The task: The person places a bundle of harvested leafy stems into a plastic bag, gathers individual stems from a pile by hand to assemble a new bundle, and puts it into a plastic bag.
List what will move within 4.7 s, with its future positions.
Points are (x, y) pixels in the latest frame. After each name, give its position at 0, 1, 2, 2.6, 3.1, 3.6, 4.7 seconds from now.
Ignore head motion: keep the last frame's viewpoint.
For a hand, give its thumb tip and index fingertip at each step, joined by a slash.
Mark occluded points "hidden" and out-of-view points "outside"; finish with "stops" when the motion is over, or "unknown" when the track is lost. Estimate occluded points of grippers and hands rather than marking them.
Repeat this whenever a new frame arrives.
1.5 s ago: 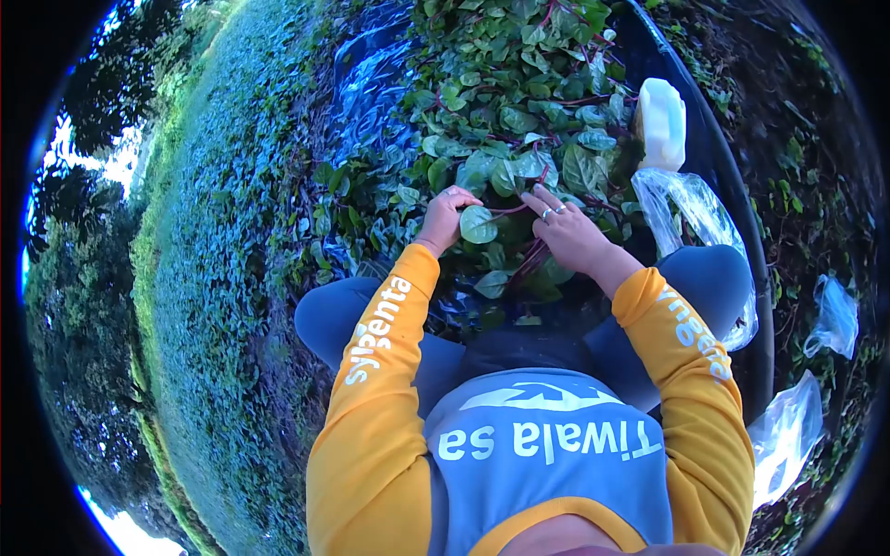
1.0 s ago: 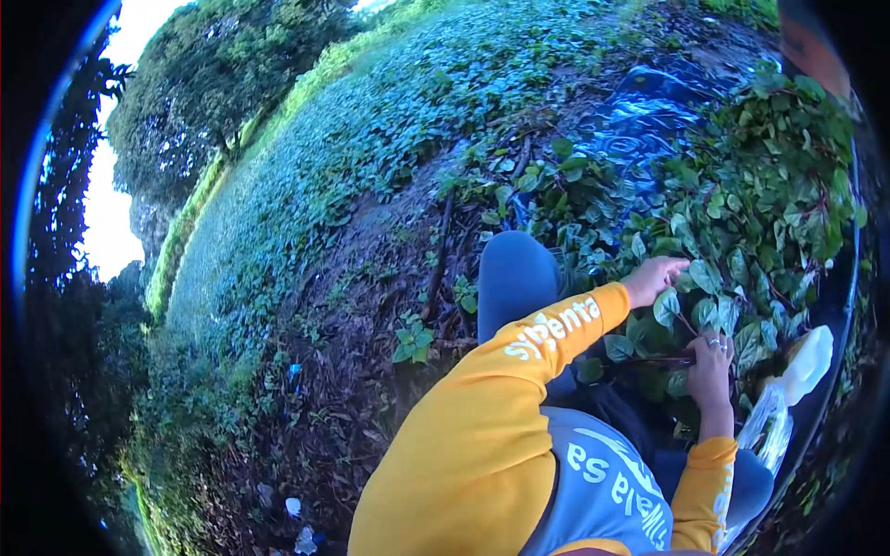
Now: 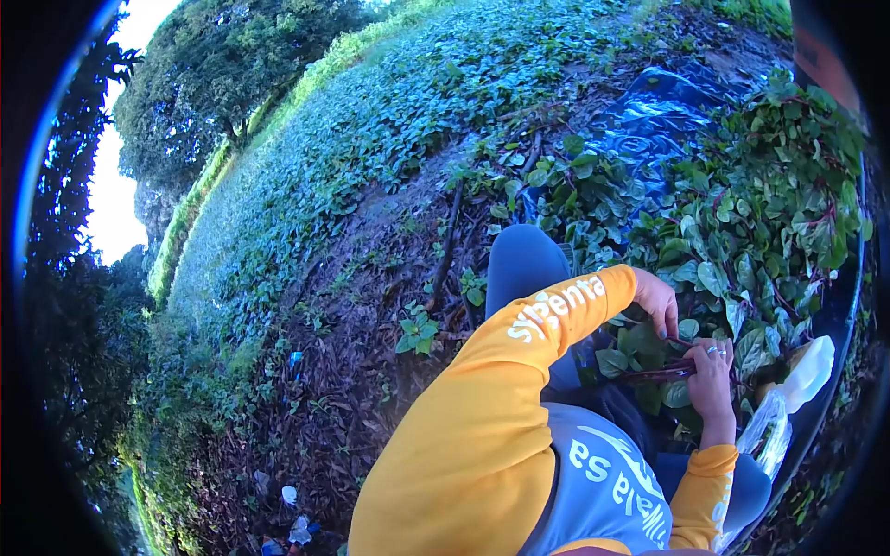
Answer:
bundle of leafy red stems: (674, 370) (684, 351) (674, 372) (677, 373) (687, 364) (684, 367) (679, 370)
leafy red stem: hidden hidden (732, 210) (724, 258) (715, 325) hidden hidden
leafy red stem: hidden hidden hidden hidden hidden (709, 227) (593, 150)
left hand: (662, 341)/(673, 339) (684, 361)/(705, 299) (736, 200)/(736, 196) (735, 253)/(740, 248) (739, 340)/(726, 343) (701, 160)/(707, 157) (595, 173)/(579, 166)

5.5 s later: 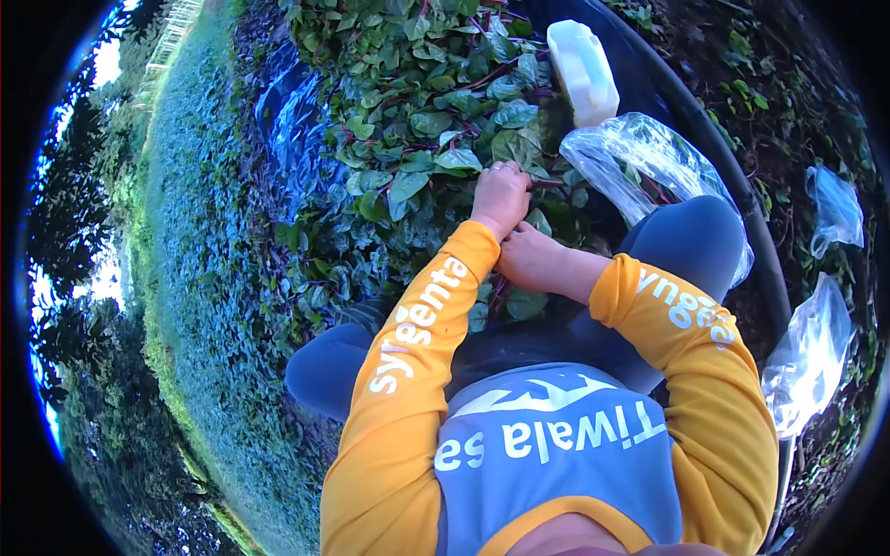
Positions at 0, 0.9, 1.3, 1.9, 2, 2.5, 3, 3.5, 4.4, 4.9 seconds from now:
bundle of leafy red stems: (506, 275) (490, 279) (483, 243) (486, 245) (484, 249) (482, 265) (474, 290) (495, 279) (474, 277) (468, 257)
leafy red stem: (534, 178) (383, 178) (470, 181) hidden hidden hidden hidden hidden hidden hidden
leafy red stem: hidden hidden hidden (496, 164) (496, 164) (496, 164) (496, 164) (496, 164) (433, 200) hidden
left hand: (529, 191)/(526, 181) (377, 149)/(388, 132) (465, 184)/(473, 176) (291, 255)/(278, 252) (324, 254)/(318, 247) (454, 244)/(461, 238) (363, 248)/(349, 245) (486, 180)/(486, 167) (428, 226)/(429, 207) (478, 272)/(458, 243)
right hand: (505, 270)/(503, 263) (497, 263)/(493, 258) (497, 220)/(488, 208) (506, 228)/(497, 219) (503, 230)/(495, 221) (495, 249)/(486, 241) (485, 272)/(479, 264) (501, 264)/(491, 252) (485, 260)/(475, 248) (486, 245)/(477, 235)

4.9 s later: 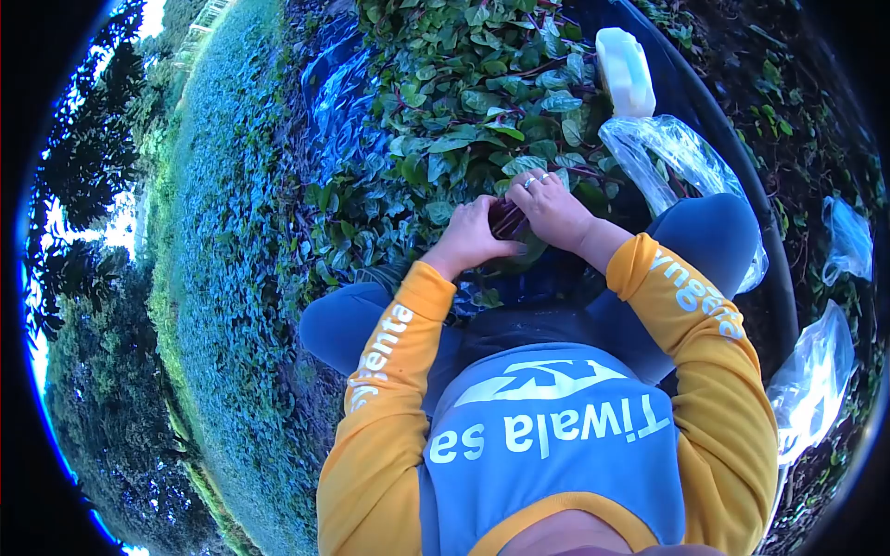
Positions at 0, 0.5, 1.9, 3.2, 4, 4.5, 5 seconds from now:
bundle of leafy red stems: (505, 218) (525, 235) (526, 249) (526, 246) (519, 241) (521, 242) (514, 256)
leafy red stem: hidden hidden hidden (489, 140) (478, 191) hidden hidden
left hand: (512, 235)/(496, 206) (530, 244)/(519, 222) (488, 161)/(502, 140) (477, 133)/(493, 134) (448, 173)/(455, 180) (504, 201)/(496, 180) (491, 241)/(485, 236)
right hand: (524, 208)/(517, 198) (537, 241)/(532, 225) (543, 239)/(539, 234) (541, 233)/(541, 230) (536, 228)/(531, 221) (540, 236)/(518, 213) (523, 242)/(512, 234)

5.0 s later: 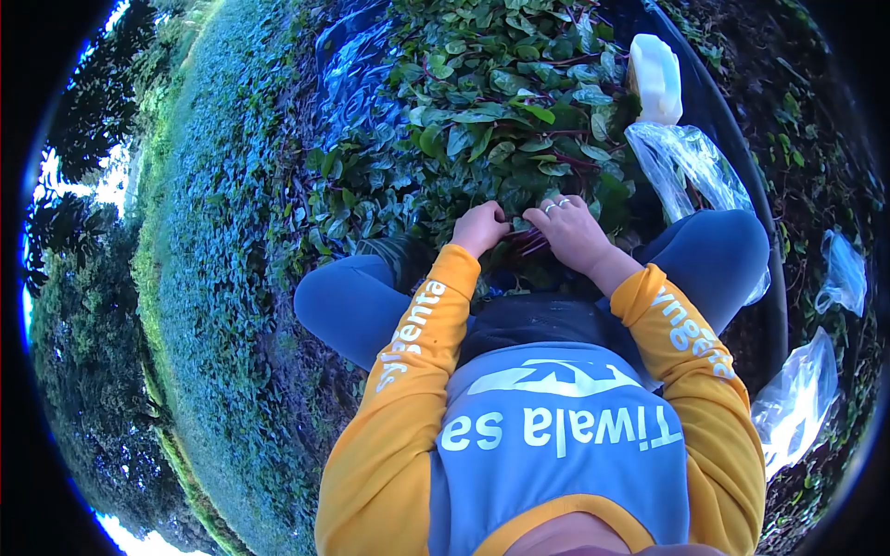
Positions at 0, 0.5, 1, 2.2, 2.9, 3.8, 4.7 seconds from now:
bundle of leafy red stems: (530, 240) (523, 244) (534, 232) (539, 228) (536, 231) (535, 231) (532, 208)
leafy red stem: hidden hidden hidden (482, 99) (480, 23) (526, 150) hidden
left hand: (506, 224)/(500, 218) (498, 228)/(493, 228) (398, 171)/(363, 188) (464, 105)/(486, 83) (483, 69)/(476, 48) (514, 160)/(514, 149) (532, 114)/(537, 101)
right hand: (545, 227)/(534, 217) (541, 230)/(529, 221) (547, 219)/(539, 212) (554, 218)/(549, 210) (550, 219)/(546, 213) (549, 220)/(551, 217) (549, 199)/(544, 188)

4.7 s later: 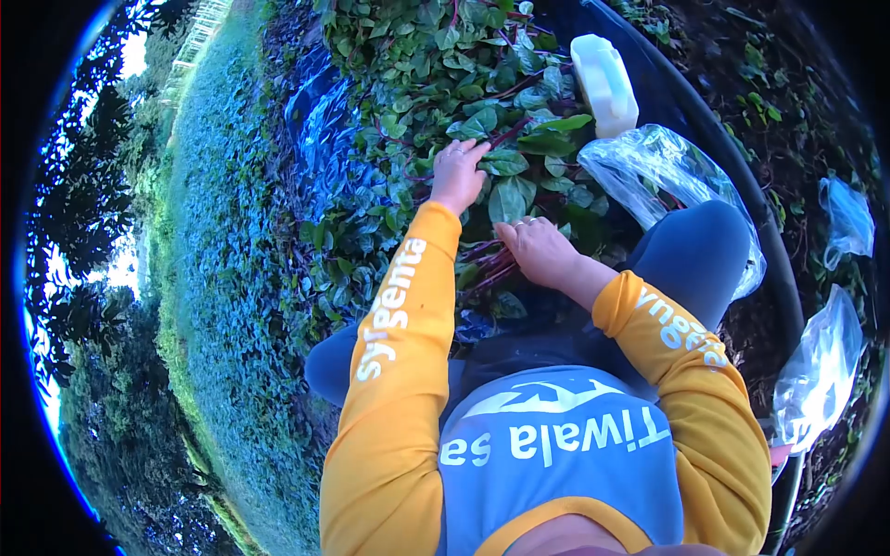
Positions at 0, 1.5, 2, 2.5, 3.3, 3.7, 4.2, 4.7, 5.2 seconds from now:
bundle of leafy red stems: (499, 260) (494, 282) (501, 255) (490, 251) (498, 269) (494, 256) (490, 253) (494, 261) (493, 266)
leafy red stem: hidden (483, 164) (490, 172) (481, 232) hidden hidden hidden hidden hidden
left hand: (482, 163)/(483, 148) (386, 209)/(372, 204) (473, 188)/(469, 183) (458, 231)/(464, 223) (481, 219)/(482, 212) (507, 269)/(484, 240) (481, 217)/(465, 204) (480, 169)/(477, 169) (328, 225)/(310, 225)
right hand: (513, 247)/(507, 237) (510, 266)/(493, 261) (519, 244)/(515, 238) (518, 240)/(508, 231) (513, 248)/(494, 237) (513, 256)/(488, 231) (513, 244)/(505, 237) (511, 247)/(504, 241) (516, 254)/(509, 250)

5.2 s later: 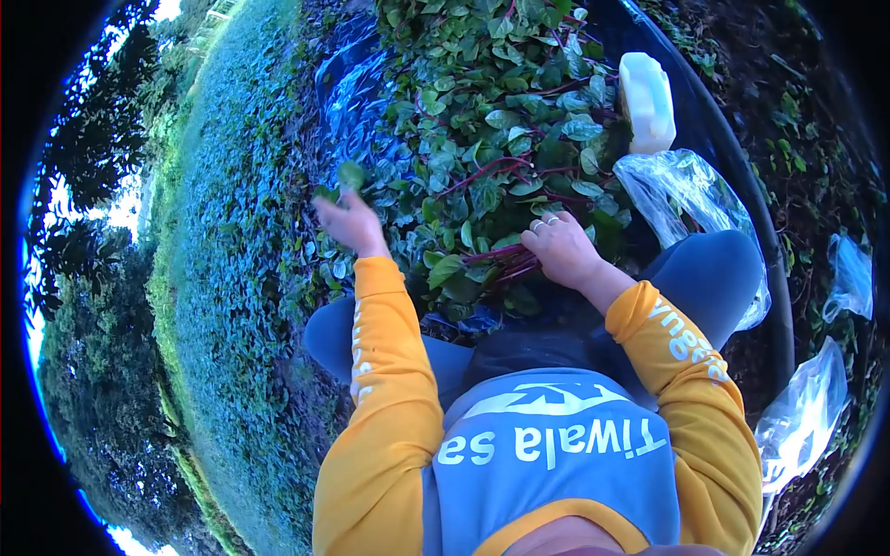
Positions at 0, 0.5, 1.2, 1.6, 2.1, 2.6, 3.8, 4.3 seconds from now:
leafy red stem: (476, 175) (473, 160) (472, 227) (471, 225) hidden hidden hidden hidden
leafy red stem: hidden hidden (455, 166) (457, 151) (495, 166) hidden hidden hidden
leafy red stem: hidden hidden hidden hidden hidden hidden (489, 202) (511, 230)
left hand: (352, 188)/(334, 186) (465, 176)/(469, 163) (455, 184)/(458, 175) (447, 166)/(442, 159) (488, 180)/(478, 175) (504, 237)/(509, 238) (478, 216)/(487, 204) (509, 230)/(505, 229)
right hand: (540, 249)/(534, 244) (534, 252)/(529, 246) (531, 254)/(518, 245) (528, 252)/(507, 238) (528, 258)/(515, 247) (531, 248)/(515, 225) (530, 251)/(520, 240) (527, 249)/(522, 240)

